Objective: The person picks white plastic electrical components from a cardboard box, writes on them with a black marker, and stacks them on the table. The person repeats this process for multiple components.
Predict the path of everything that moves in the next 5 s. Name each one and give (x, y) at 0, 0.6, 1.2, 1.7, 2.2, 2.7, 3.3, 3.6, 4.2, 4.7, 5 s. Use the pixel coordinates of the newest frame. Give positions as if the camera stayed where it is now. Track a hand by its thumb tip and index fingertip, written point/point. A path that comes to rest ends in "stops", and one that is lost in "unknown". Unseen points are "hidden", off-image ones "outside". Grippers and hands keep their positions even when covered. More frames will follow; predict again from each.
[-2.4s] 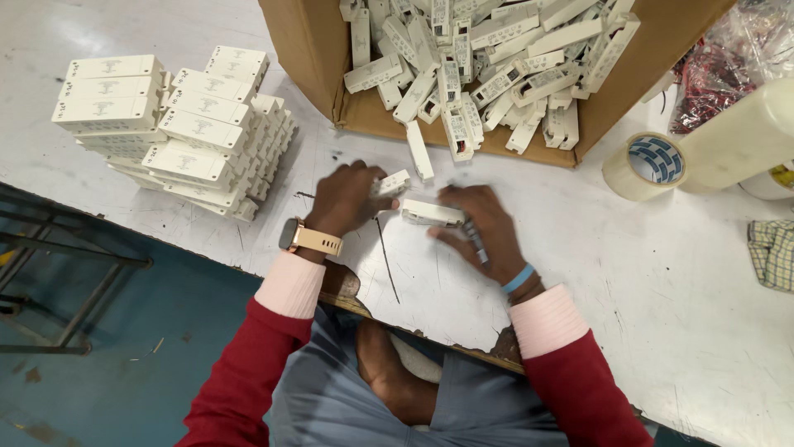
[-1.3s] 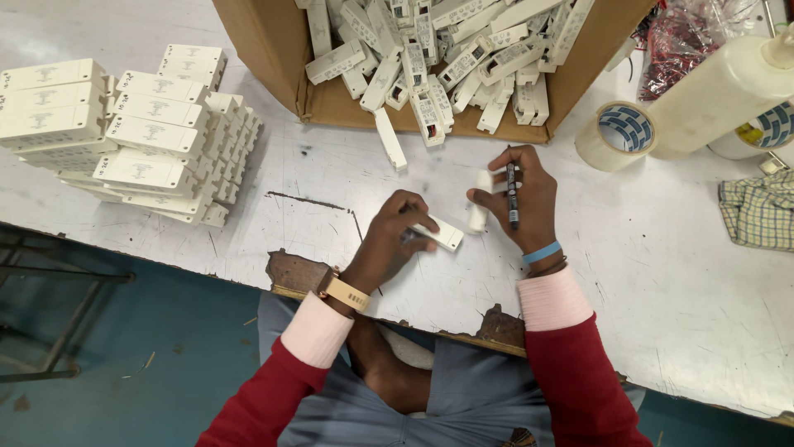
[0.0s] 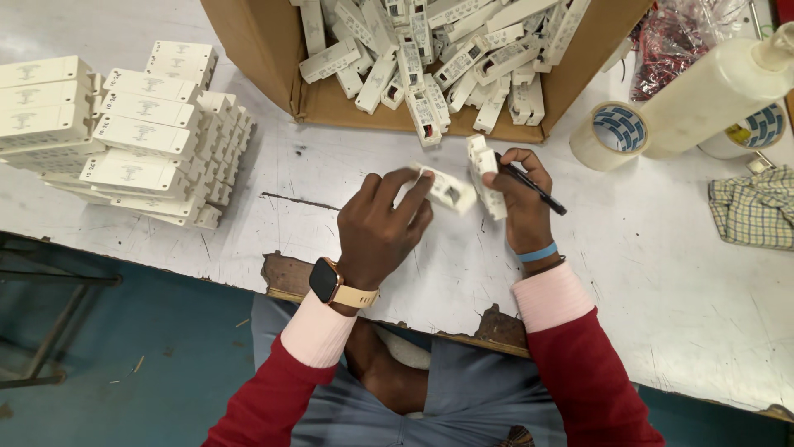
black marker: (533, 189) (495, 202) (495, 196) (510, 196) (499, 192) (473, 195) stops
white plastic component: (484, 183) (472, 185) (455, 194) (452, 196) (447, 201) (440, 204) (435, 193) stops
white plastic component: (490, 171) (475, 169) (456, 173) (461, 179) (455, 185) (443, 182) stops
white plastic component: (443, 189) (435, 203) (446, 215) (444, 212) (440, 219) (435, 220) stops
left hand: (422, 198)/(426, 172) (422, 213)/(428, 206) (427, 242)/(432, 146) (423, 233)/(450, 148) (419, 234)/(447, 161) (415, 236)/(448, 166) stops
right hand: (490, 175)/(503, 156) (455, 199)/(485, 175) (464, 172)/(478, 166) (505, 161)/(496, 158) (483, 157)/(485, 157) (437, 198)/(437, 197) (442, 201)/(439, 206) (439, 204)/(436, 206) (438, 199)/(436, 205) stops

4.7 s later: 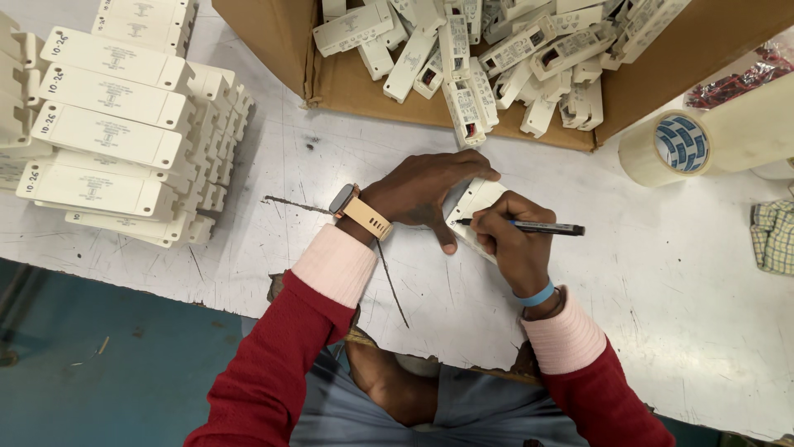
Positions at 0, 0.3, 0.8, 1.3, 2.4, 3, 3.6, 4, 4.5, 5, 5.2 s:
black marker: (524, 226) (523, 226) (525, 224) (548, 215) (539, 212) (538, 211) (538, 210) (557, 212) (548, 198) stops
white plastic component: (474, 205) (474, 206) (474, 205) (484, 219) (484, 216) (482, 215) (483, 214) (488, 223) stops
white plastic component: (466, 235) (466, 235) (468, 233) (479, 242) stops
right hand: (484, 217)/(482, 225) (487, 215)/(482, 224) (489, 212)/(485, 222) (508, 200)/(507, 213) (499, 198)/(501, 213) (502, 198)/(499, 210) (502, 196)/(501, 208) (520, 192)/(518, 207) (510, 185)/(511, 198) stops

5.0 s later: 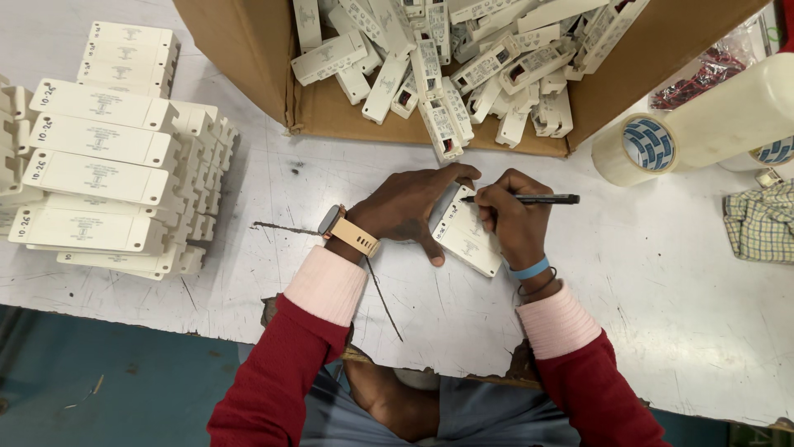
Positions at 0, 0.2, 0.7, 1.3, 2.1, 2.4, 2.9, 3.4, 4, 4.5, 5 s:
black marker: (524, 199) (525, 200) (528, 199) (527, 199) (530, 199) (549, 203) (579, 200) (562, 200) stops
white plastic component: (471, 227) (471, 228) (471, 228) (470, 228) (472, 228) (473, 229) (322, 199) (93, 101) (103, 97) (35, 107) (35, 107)
white plastic component: (473, 204) (473, 205) (475, 205) (474, 206) (475, 206) (482, 209) (307, 152) (85, 56) (96, 56) (33, 69) (33, 69)
white plastic component: (465, 250) (465, 249) (465, 249) (464, 249) (466, 249) (466, 250) (334, 252) (97, 149) (110, 143) (34, 149) (34, 149)
white plastic component: (329, 57) (329, 57) (329, 57) (329, 57) (329, 57) (329, 57) (329, 57) (329, 57) (329, 57) (329, 57) (346, 93)
left hand: (433, 268)/(473, 175) (432, 268)/(472, 175) (434, 267)/(472, 176) (432, 268)/(470, 177) (434, 268)/(471, 178) (433, 268)/(469, 180) (319, 283)/(226, 169) (77, 197)/outside (107, 211)/(66, 27) (318, 187)/(311, 94) (370, 40)/outside
right hand: (485, 189)/(490, 204) (487, 189)/(492, 204) (492, 186)/(493, 200) (491, 183)/(490, 196) (497, 186)/(495, 200) (515, 180)/(514, 192) (578, 149)/(565, 154) (550, 153)/(536, 161) (545, 151)/(533, 161) stops

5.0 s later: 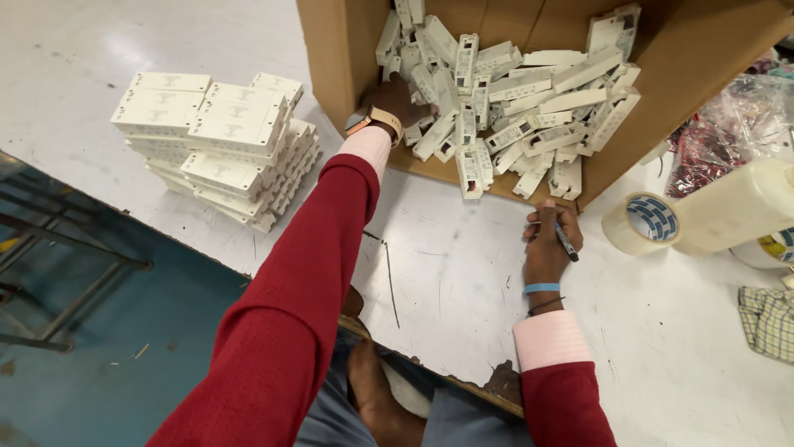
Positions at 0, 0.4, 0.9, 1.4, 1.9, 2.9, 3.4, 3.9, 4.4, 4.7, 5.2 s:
black marker: (563, 240) (561, 238) (551, 235) (559, 223) (593, 225) (551, 239) (509, 242) (533, 239) (536, 238) (532, 241) (551, 236)
white plastic component: hidden hidden (438, 179) (499, 224) (545, 230) (515, 242) (494, 228) (519, 219) (514, 219) (509, 223) (506, 225)
white plastic component: hidden hidden (424, 149) (483, 213) (478, 204) (472, 236) (458, 196) (493, 236) (480, 241) (485, 247) (485, 251)
white plastic component: (404, 129) (409, 147) (418, 173) (474, 231) (487, 229) (495, 250) (482, 237) (511, 229) (502, 229) (497, 234) (496, 238)
left hand: (433, 115)/(392, 80) (433, 123)/(403, 95) (411, 158)/(439, 167) (498, 222)/(502, 209) (494, 236)/(488, 195) (472, 245)/(486, 238) (481, 201)/(472, 187) (495, 255)/(517, 234) (476, 252)/(489, 207) (473, 267)/(496, 198) (464, 269)/(494, 194)
right hand: (548, 200)/(538, 212) (544, 201)/(534, 211) (531, 202)/(527, 209) (524, 205)/(530, 194) (562, 220)/(561, 196) (518, 227)/(530, 217) (476, 256)/(500, 221) (498, 241)/(530, 213) (499, 235)/(525, 214) (491, 237)/(517, 218) (529, 205)/(539, 207)

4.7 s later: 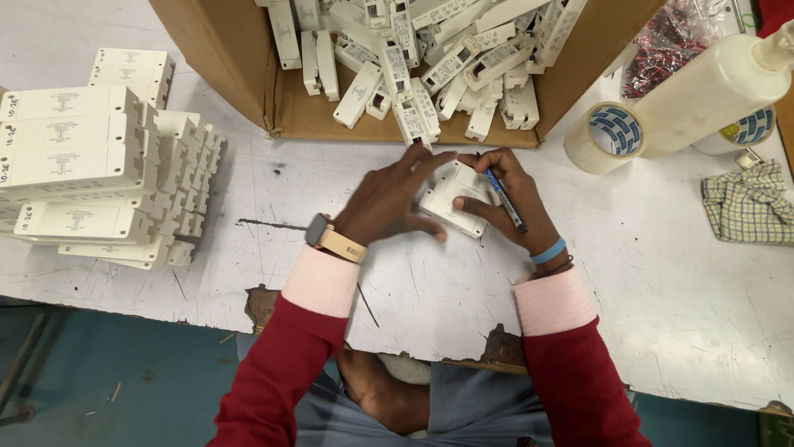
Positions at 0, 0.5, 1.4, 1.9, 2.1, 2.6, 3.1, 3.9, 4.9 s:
black marker: (502, 197) (523, 187) (537, 203) (488, 210) (485, 209) (486, 218) (484, 217) (488, 215) (485, 210)
white plastic component: (473, 181) (470, 184) (470, 190) (455, 192) stops
white plastic component: (452, 216) (452, 219) (452, 225) (443, 235) stops
white plastic component: (462, 197) (461, 202) (462, 208) (446, 208) stops
left hand: (443, 243)/(451, 155) (433, 244)/(448, 147) (427, 240)/(454, 161) (420, 253)/(455, 177) stops
right hand: (455, 203)/(481, 172) (491, 156)/(503, 154) (527, 153)/(505, 155) (451, 217)/(452, 215) (451, 213)/(451, 216) (453, 216)/(451, 221) (451, 214)/(452, 223) (457, 212)/(456, 220) (452, 206)/(455, 216)

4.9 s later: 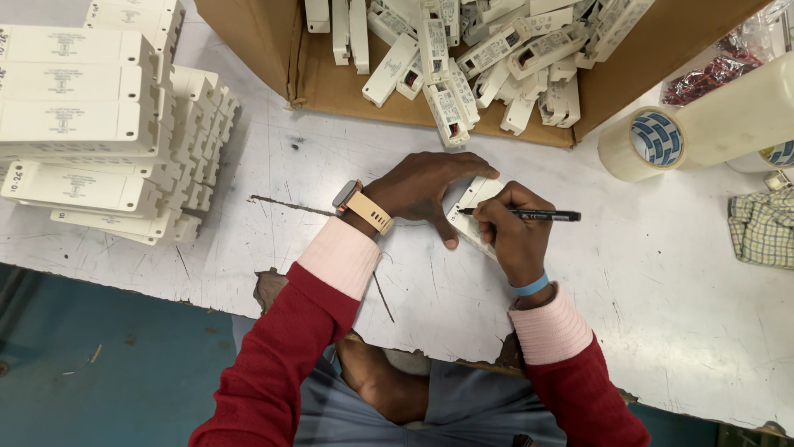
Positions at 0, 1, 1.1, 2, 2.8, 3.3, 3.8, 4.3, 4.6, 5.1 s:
black marker: (522, 214) (535, 205) (537, 206) (541, 203) (541, 202) (556, 200) (548, 193) stops
white plastic component: (473, 202) (481, 212) (483, 213) (484, 212) (486, 213) stops
right hand: (487, 205)/(489, 217) (498, 196)/(503, 211) (501, 196)/(507, 209) (505, 191)/(508, 204) (506, 190)/(508, 202) (520, 183)/(524, 196) (512, 182)/(516, 196) (514, 179)/(517, 193) stops

